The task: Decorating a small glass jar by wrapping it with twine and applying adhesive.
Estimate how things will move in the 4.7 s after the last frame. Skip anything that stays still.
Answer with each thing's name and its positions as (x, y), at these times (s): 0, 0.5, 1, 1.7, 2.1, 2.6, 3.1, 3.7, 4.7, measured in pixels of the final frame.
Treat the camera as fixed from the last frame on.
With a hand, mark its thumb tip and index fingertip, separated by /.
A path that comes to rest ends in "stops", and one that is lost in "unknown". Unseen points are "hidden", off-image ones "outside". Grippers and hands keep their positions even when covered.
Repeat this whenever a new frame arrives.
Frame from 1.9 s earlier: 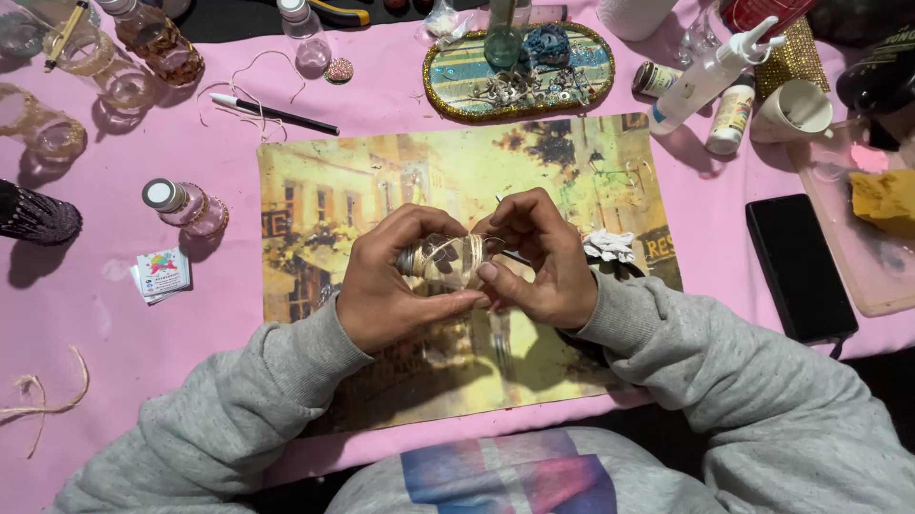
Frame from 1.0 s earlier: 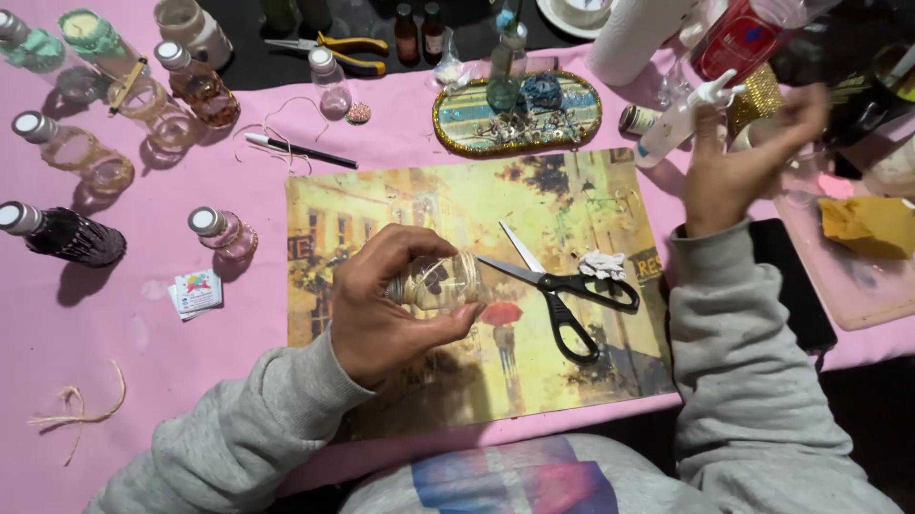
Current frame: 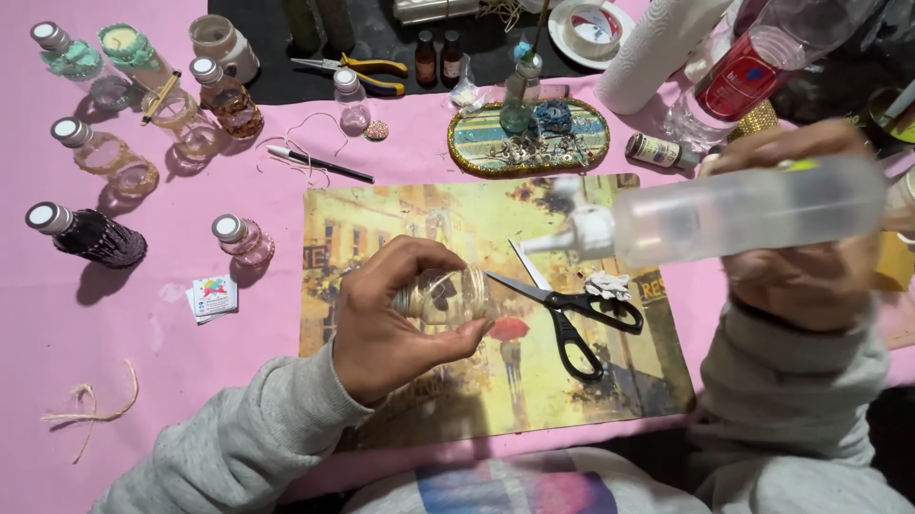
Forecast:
translucent glue squeeze bottle: (729, 214) (591, 186) (584, 233) (556, 227) (541, 214) (536, 207) (536, 204) (539, 201) (567, 211)
right hand: (761, 242)/(774, 162) (645, 276)/(627, 153) (626, 310)/(612, 222) (606, 295)/(602, 217) (615, 264)/(583, 198) (605, 252)/(582, 194) (602, 250)/(578, 197) (602, 258)/(588, 196) (602, 268)/(629, 186)

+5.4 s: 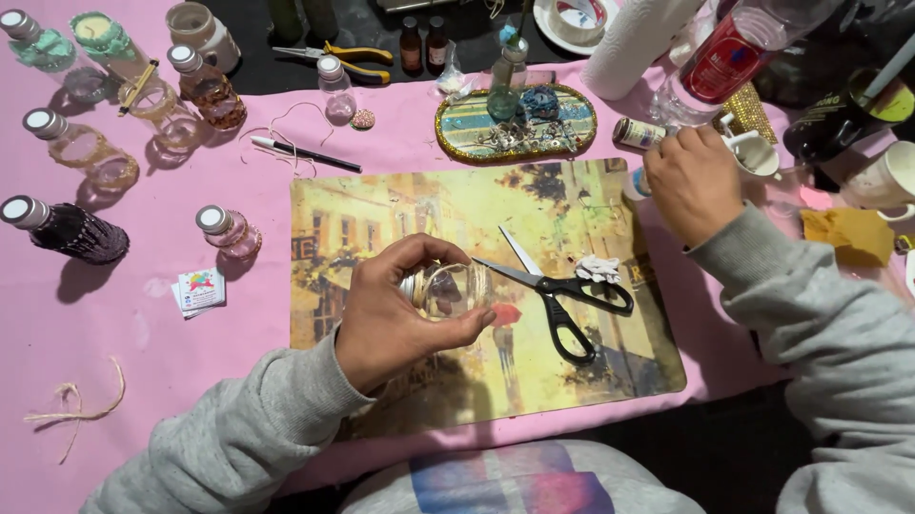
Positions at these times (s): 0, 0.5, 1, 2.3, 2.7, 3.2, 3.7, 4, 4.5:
small twine-wrapped glass jar with silver lid: (446, 290) (445, 290) (444, 283) (449, 277) (451, 278) (462, 243) (507, 208) (512, 205) (501, 205)
translucent glue squeeze bottle: (686, 164) (685, 142) (697, 152) stops
left hand: (482, 316)/(462, 261) (483, 316)/(461, 266) (480, 308)/(459, 258) (476, 296)/(458, 247) (492, 315)/(454, 238) (367, 201)/(371, 215) (444, 256)/(448, 270) (462, 289)/(461, 282) (447, 262)/(439, 278)
right hand: (659, 169)/(662, 166) (654, 169)/(673, 172) (613, 151)/(617, 141) (482, 276)/(473, 256) (479, 271)/(467, 256) (504, 223)/(474, 244) (542, 201)/(486, 235) (548, 195)/(485, 231) (542, 198)/(483, 216)

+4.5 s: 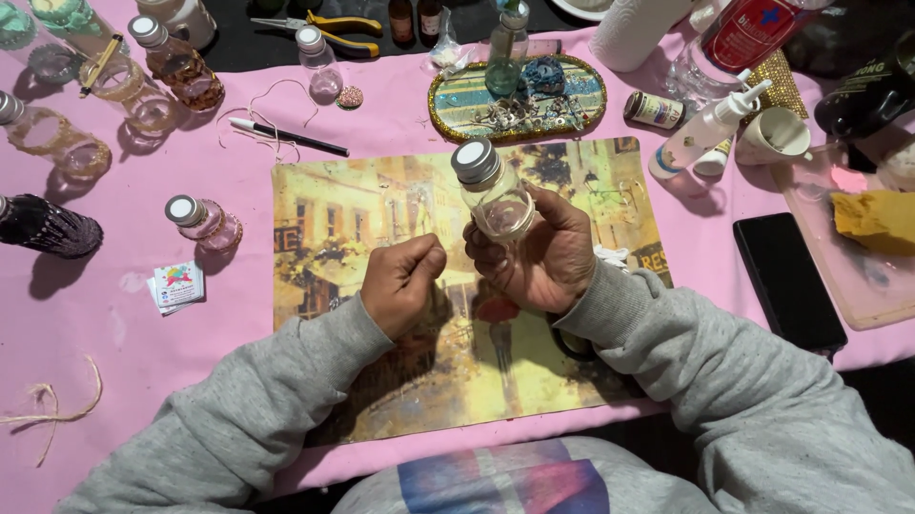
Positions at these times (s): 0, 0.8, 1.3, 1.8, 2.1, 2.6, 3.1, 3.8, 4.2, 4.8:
small twine-wrapped glass jar with silver lid: (493, 193) (476, 204) (471, 205) (474, 195) (474, 195) (467, 207) (466, 206) (464, 205) (456, 217) (455, 214)
left hand: (440, 251)/(432, 267) (428, 246)/(430, 270) (441, 243)/(433, 239) (413, 228)/(412, 256) (435, 240)/(426, 265) (436, 251)/(443, 247) (468, 309)/(436, 312) (484, 350)/(452, 348) (465, 289)/(452, 287) (470, 291)/(442, 281)
right hand: (536, 186)/(475, 204) (527, 192)/(480, 193) (522, 192)/(478, 196) (514, 186)/(469, 205) (513, 185)/(472, 209) (513, 196)/(467, 209) (514, 195)/(469, 201) (512, 193)/(475, 200) (506, 201)/(470, 206) (506, 201)/(468, 205)

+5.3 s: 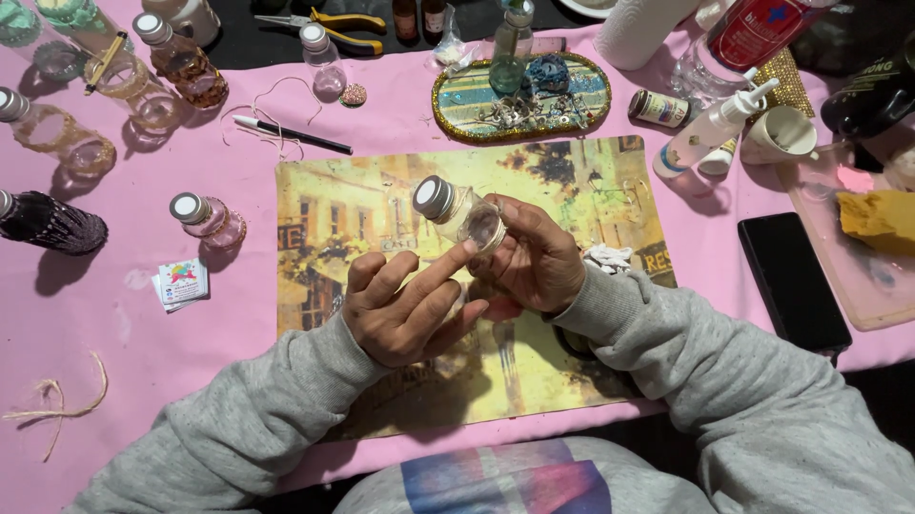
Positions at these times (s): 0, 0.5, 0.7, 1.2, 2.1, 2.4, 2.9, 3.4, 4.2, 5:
small twine-wrapped glass jar with silver lid: (460, 214) (462, 213) (459, 220) (457, 221) (455, 220) (458, 220) (446, 234) (432, 241) (434, 245) (433, 248)
left hand: (475, 294)/(447, 285) (475, 294)/(450, 283) (458, 296)/(433, 301) (460, 275)/(445, 261) (462, 281)/(449, 269) (453, 293)/(415, 323) (480, 293)/(418, 200) (472, 282)/(427, 204) (472, 283)/(435, 206) (466, 294)/(448, 206)
right hand: (512, 203)/(474, 209) (513, 202)/(477, 212) (511, 207)/(476, 216) (508, 209)/(473, 217) (508, 209)/(476, 223) (506, 205)/(475, 217) (499, 226)/(472, 223) (479, 245)/(464, 232) (480, 240)/(470, 240) (542, 212)/(541, 199)

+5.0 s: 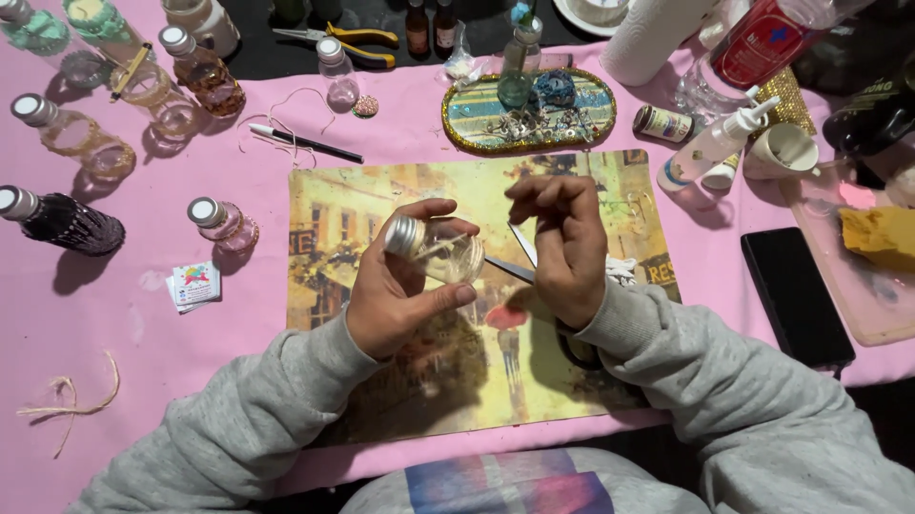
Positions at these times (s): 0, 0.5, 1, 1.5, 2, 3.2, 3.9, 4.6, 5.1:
small twine-wrapped glass jar with silver lid: (436, 250) (432, 256) (433, 272) (436, 268) (433, 268) (450, 300) (448, 292) (452, 274) (454, 274)
black-handled scissors: (526, 271) (526, 271) (526, 271) (562, 281) (560, 274) (511, 315) (539, 324) (546, 316) (543, 314)
left hand: (468, 295)/(451, 207) (474, 298)/(438, 204) (479, 301)/(435, 218) (484, 306)/(443, 213) (479, 309)/(439, 211) (489, 294)/(456, 249) (490, 305)/(458, 244) (492, 316)/(461, 218) (495, 314)/(466, 217)
right hand: (545, 214)/(544, 200) (526, 286)/(521, 234) (638, 267)/(637, 294) (586, 320)/(571, 283) (598, 304)/(583, 261) (485, 398)/(509, 306) (530, 383)/(518, 332) (515, 361)/(554, 291) (563, 343)/(552, 307)

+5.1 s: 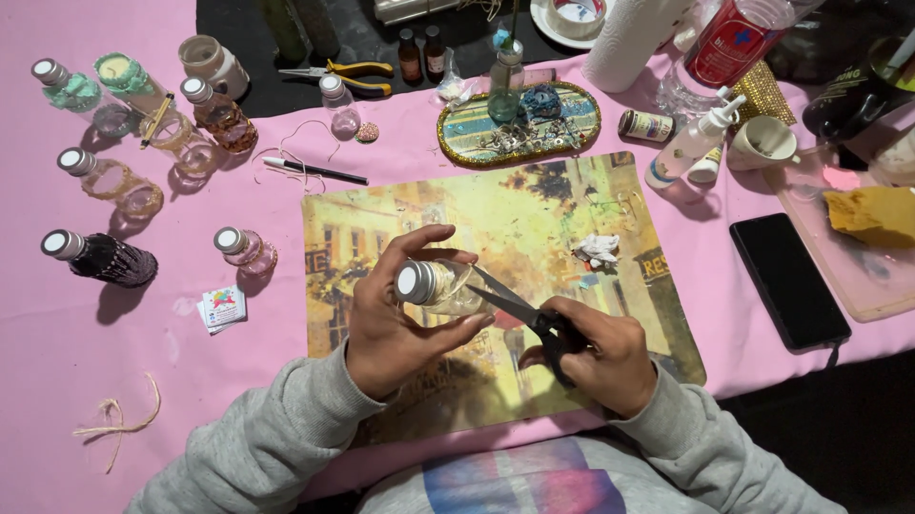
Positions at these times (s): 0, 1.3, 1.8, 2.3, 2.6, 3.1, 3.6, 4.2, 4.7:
small twine-wrapped glass jar with silver lid: (440, 286) (453, 294) (445, 288) (452, 303) (454, 300) (453, 306) (457, 311) (464, 324) (461, 323)
black-handled scissors: (535, 318) (518, 314) (536, 326) (515, 327) (526, 322) (542, 337) (534, 330) (542, 325) (530, 324)
left hand: (482, 322)/(449, 230) (498, 328)/(465, 238) (476, 306)/(439, 230) (477, 318)/(449, 241) (482, 316)/(453, 244) (483, 337)/(449, 252) (484, 360)/(442, 236) (480, 376)/(457, 209) (468, 376)/(456, 200)
right hand: (560, 345)/(545, 311) (534, 338)/(523, 310) (516, 391)/(530, 328) (498, 384)/(518, 314) (503, 368)/(513, 323) (530, 403)/(527, 338) (526, 399)/(525, 324) (553, 398)/(537, 322) (541, 390)/(522, 326)

